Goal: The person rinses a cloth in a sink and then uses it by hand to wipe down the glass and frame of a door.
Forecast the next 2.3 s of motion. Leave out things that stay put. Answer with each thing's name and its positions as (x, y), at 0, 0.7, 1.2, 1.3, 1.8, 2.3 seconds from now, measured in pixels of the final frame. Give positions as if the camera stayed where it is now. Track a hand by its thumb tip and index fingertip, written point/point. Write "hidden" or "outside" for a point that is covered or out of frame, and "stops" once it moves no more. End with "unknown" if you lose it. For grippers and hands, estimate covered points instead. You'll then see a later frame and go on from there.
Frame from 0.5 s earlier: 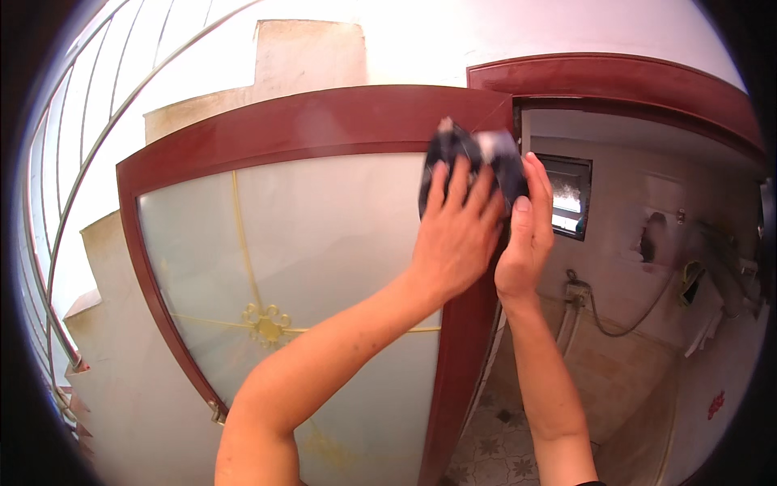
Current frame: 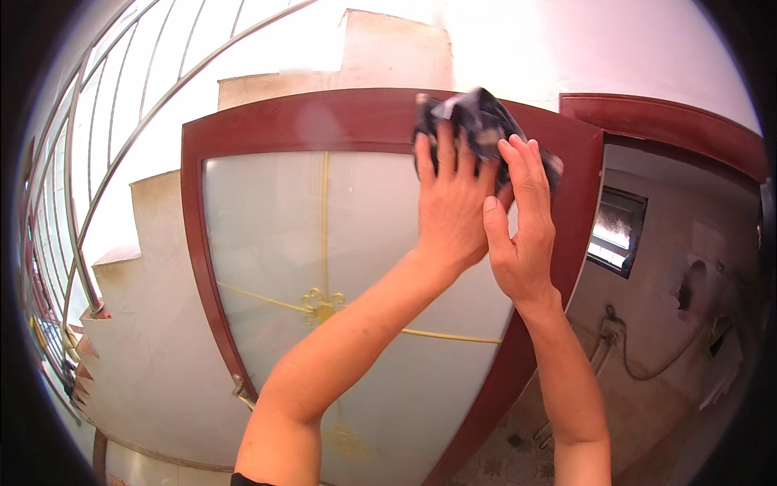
dark plaid cloth: (476, 136) (224, 117) (193, 158) (194, 177) (211, 276) (257, 165)
left hand: (506, 182)/(497, 133) (246, 115)/(220, 104) (209, 160)/(193, 145) (212, 183)/(194, 164) (237, 290)/(213, 268) (301, 170)/(261, 149)
right hand: (502, 201)/(509, 150) (318, 234)/(298, 197) (269, 310)/(254, 287) (268, 315)/(254, 293) (232, 345)/(214, 325) (305, 308)/(291, 283)

